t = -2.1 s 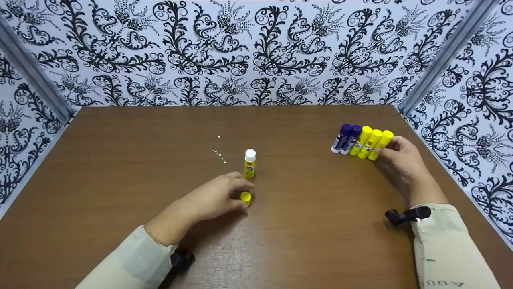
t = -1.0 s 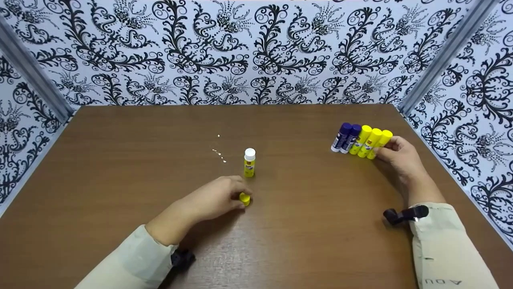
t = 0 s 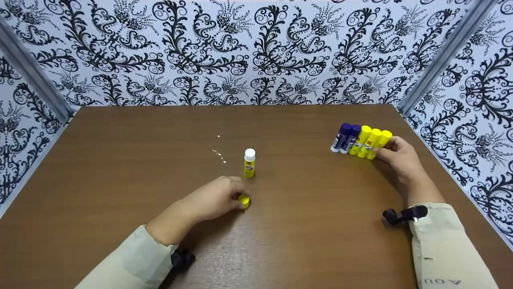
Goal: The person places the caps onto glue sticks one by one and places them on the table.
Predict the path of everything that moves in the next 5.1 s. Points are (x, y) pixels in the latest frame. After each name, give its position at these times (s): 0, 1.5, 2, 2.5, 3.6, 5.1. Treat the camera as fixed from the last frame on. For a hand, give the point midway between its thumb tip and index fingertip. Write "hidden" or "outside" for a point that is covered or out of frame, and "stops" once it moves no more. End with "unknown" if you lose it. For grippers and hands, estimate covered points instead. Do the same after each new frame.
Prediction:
yellow glue stick cap: (244, 201) (249, 196) (250, 196) (252, 195) (254, 190) (255, 191)
left hand: (248, 207) (254, 200) (255, 198) (257, 198) (258, 193) (257, 193)
right hand: (377, 148) (405, 118) (395, 111) (355, 119) (286, 134) (250, 162)

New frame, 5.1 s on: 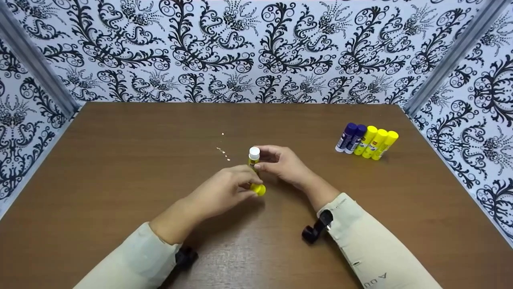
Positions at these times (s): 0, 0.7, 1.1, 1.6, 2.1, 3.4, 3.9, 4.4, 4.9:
yellow glue stick cap: (259, 189) (259, 190) (259, 190) (257, 187) (255, 175) (249, 156) (250, 156) (251, 159) (252, 161)
yellow glue stick: (254, 161) (254, 161) (254, 161) (255, 161) (260, 158) (267, 159) (265, 161) (267, 163) (270, 164)
left hand: (261, 191) (261, 192) (261, 192) (260, 190) (258, 180) (250, 162) (250, 162) (251, 164) (253, 165)
right hand: (254, 161) (252, 165) (253, 165) (254, 164) (259, 160) (264, 160) (261, 165) stops

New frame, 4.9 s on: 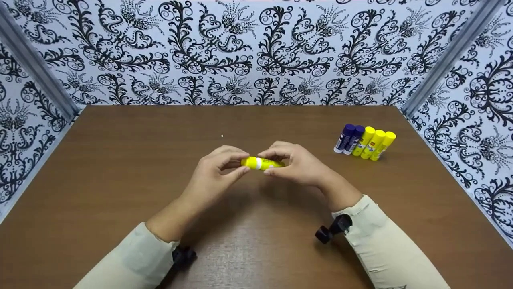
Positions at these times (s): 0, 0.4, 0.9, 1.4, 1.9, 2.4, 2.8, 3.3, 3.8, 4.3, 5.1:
yellow glue stick cap: (251, 162) (252, 164) (252, 164) (253, 165) (263, 160) (299, 139) (346, 121) (389, 114) (415, 117) (416, 126) (403, 137)
yellow glue stick: (269, 165) (269, 165) (268, 166) (267, 168) (275, 165) (308, 148) (348, 137) (383, 129) (406, 130) (407, 139) (394, 148)
left hand: (252, 166) (252, 167) (252, 166) (255, 168) (262, 168) (274, 165) (280, 164) (290, 163) (300, 163) (306, 165) (313, 169)
right hand: (262, 168) (261, 170) (260, 172) (260, 174) (273, 169) (304, 152) (345, 136) (383, 128) (406, 129) (408, 137) (395, 148)

